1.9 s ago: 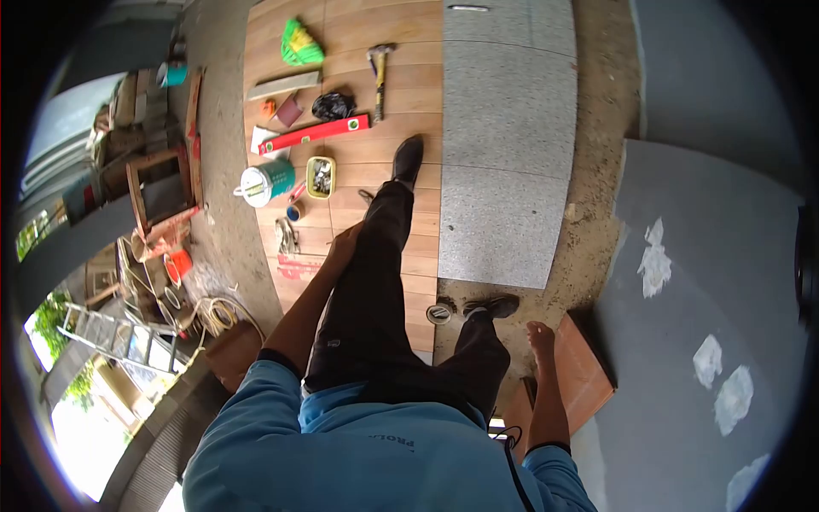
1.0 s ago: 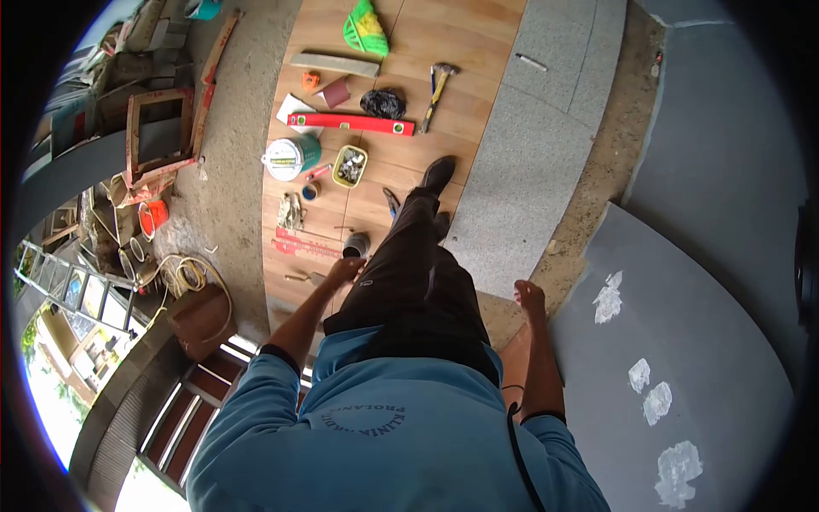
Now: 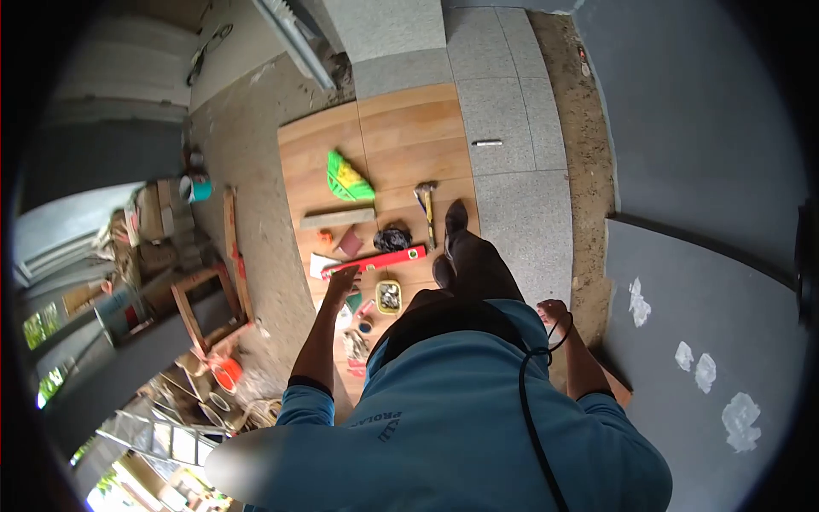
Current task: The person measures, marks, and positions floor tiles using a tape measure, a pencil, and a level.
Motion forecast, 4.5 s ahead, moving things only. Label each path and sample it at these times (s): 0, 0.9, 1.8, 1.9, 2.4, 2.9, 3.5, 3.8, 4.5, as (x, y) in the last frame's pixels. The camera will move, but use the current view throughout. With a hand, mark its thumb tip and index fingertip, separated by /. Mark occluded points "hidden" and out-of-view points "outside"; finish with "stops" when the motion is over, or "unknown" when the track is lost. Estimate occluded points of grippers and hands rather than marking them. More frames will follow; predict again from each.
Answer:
left hand: (358, 266)/(360, 269) (347, 97)/(342, 105) (476, 149)/(473, 144) (482, 165)/(480, 159) (503, 225)/(507, 223) (494, 240)/(503, 246) stops
right hand: (537, 305)/(537, 309) (418, 280)/(411, 282) (358, 275)/(355, 273) (361, 275)/(358, 273) (385, 282)/(383, 280) (390, 293)/(390, 295) (384, 305)/(383, 305) (390, 293)/(389, 293) (381, 299)/(380, 299)

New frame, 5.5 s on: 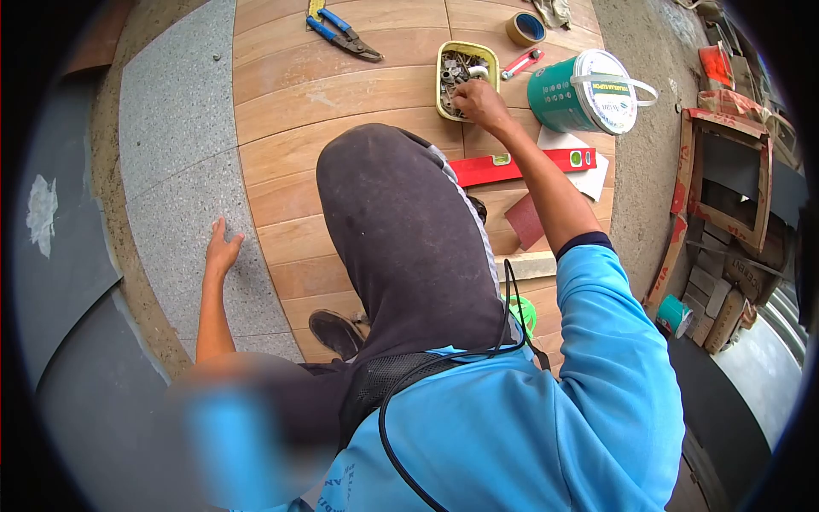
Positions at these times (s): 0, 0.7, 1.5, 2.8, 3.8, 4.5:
left hand: (240, 236)/(219, 217) (241, 237)/(220, 218) (191, 262)/(180, 244) (241, 279)/(214, 260) (242, 278)/(215, 259) unknown
right hand: (460, 98)/(460, 102) (465, 90)/(461, 94) (239, 136)/(243, 132) (244, 235)/(248, 229) (251, 248)/(247, 237) (251, 239)/(255, 234)

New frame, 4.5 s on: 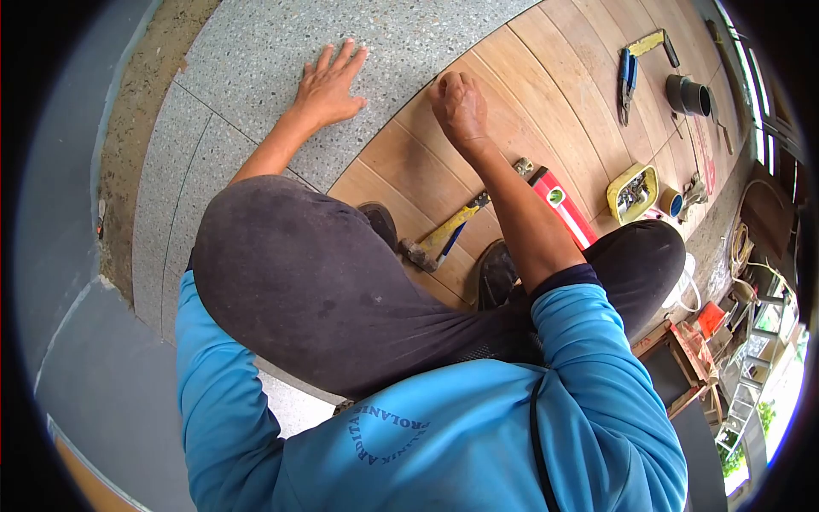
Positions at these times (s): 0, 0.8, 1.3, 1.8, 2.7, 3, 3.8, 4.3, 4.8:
small metal nail: hidden hidden hidden hidden hidden hidden hidden (498, 120) (494, 138)
right hand: (436, 86)/(445, 88) (627, 111)/(630, 114) (634, 215)/(631, 214) (593, 228)/(597, 216) (554, 241)/(555, 233) (558, 243)/(558, 236) (589, 190)/(586, 192) (509, 122)/(502, 119) (501, 133)/(502, 145)

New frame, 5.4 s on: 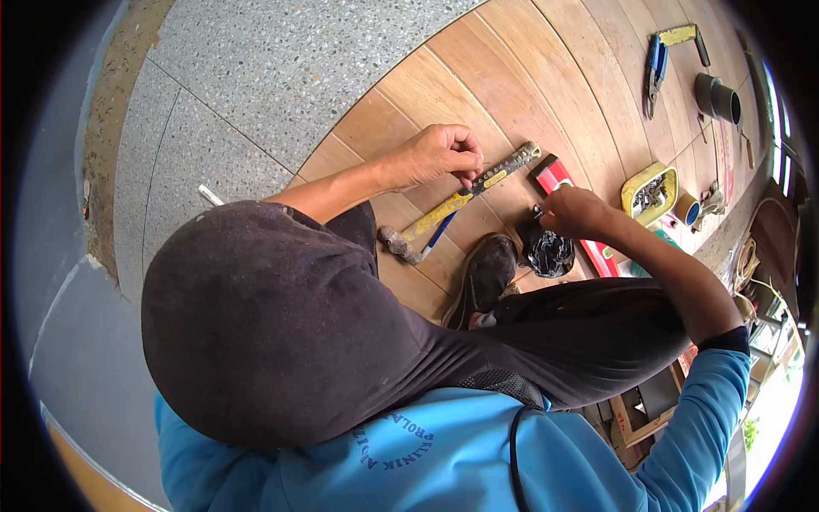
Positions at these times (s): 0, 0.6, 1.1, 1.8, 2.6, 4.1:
yellow-handled hammer: (458, 201) (458, 201) (458, 201) (468, 211) (559, 103) (498, 74)
small metal nail: (476, 113) (458, 112) (444, 104) (423, 44) stops
left hand: (482, 159)/(479, 162) (453, 107)/(457, 109) (438, 99)/(443, 88) (422, 49)/(422, 42) (422, 46)/(421, 42) (417, 50)/(419, 39)
right hand: (542, 216)/(550, 213) (465, 106)/(467, 115) (453, 110)/(460, 121) (459, 222)/(456, 213) (560, 117)/(564, 119) (492, 83)/(499, 77)

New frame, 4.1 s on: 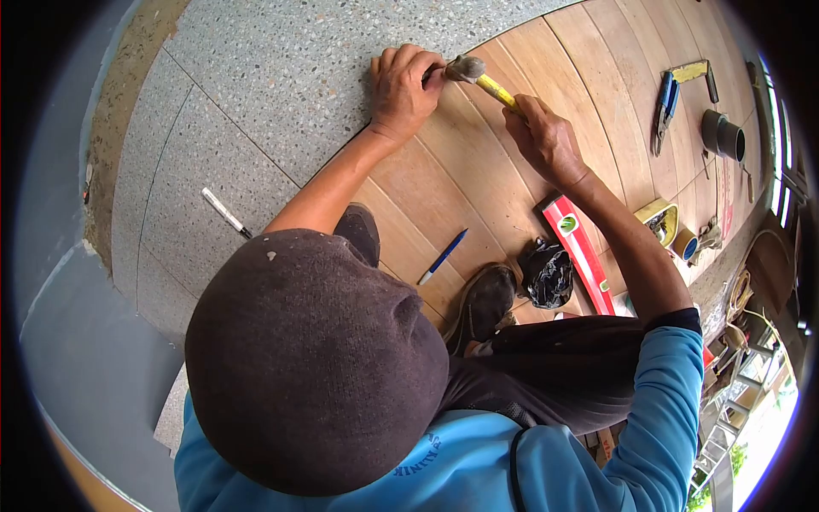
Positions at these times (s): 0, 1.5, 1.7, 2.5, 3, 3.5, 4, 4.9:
yellow-handled hammer: (514, 105) (514, 104) (518, 102) (509, 97) (508, 97) (509, 93) (509, 96) (571, 110)
right hand: (511, 116)/(518, 110) (510, 113)/(519, 108) (515, 115)/(523, 106) (507, 110)/(515, 103) (507, 108)/(515, 102) (507, 105)/(515, 98) (507, 107)/(516, 101) (562, 118)/(569, 125)

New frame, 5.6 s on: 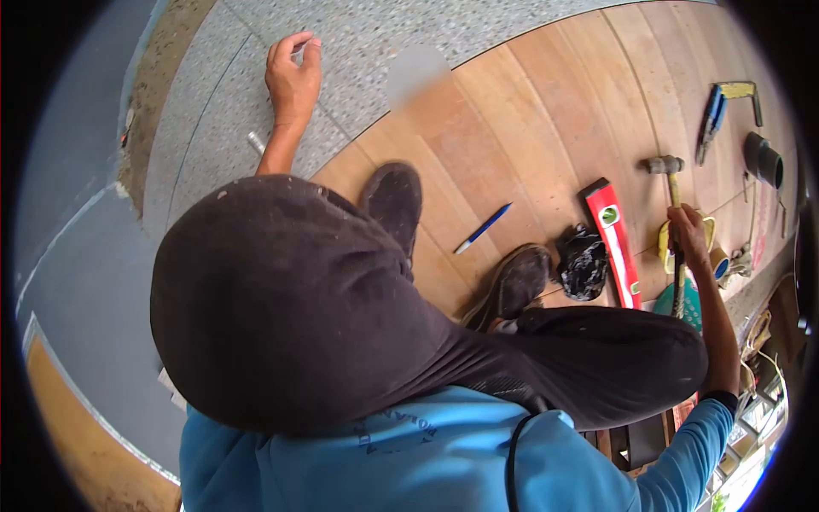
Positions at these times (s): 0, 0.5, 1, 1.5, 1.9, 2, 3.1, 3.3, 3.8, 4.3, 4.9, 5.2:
yellow-handled hammer: (677, 220) (661, 217) (654, 213) stops
left hand: (321, 43)/(315, 37) (317, 98)/(289, 71) (322, 101)/(287, 67) (319, 103)/(281, 67) unknown
right hand: (674, 209)/(673, 220) (658, 207)/(664, 222) (636, 25)/(641, 40) outside/(618, 2) outside outside (573, 157)/(584, 147) (571, 171)/(584, 161) (497, 381)/(508, 362) outside outside unknown

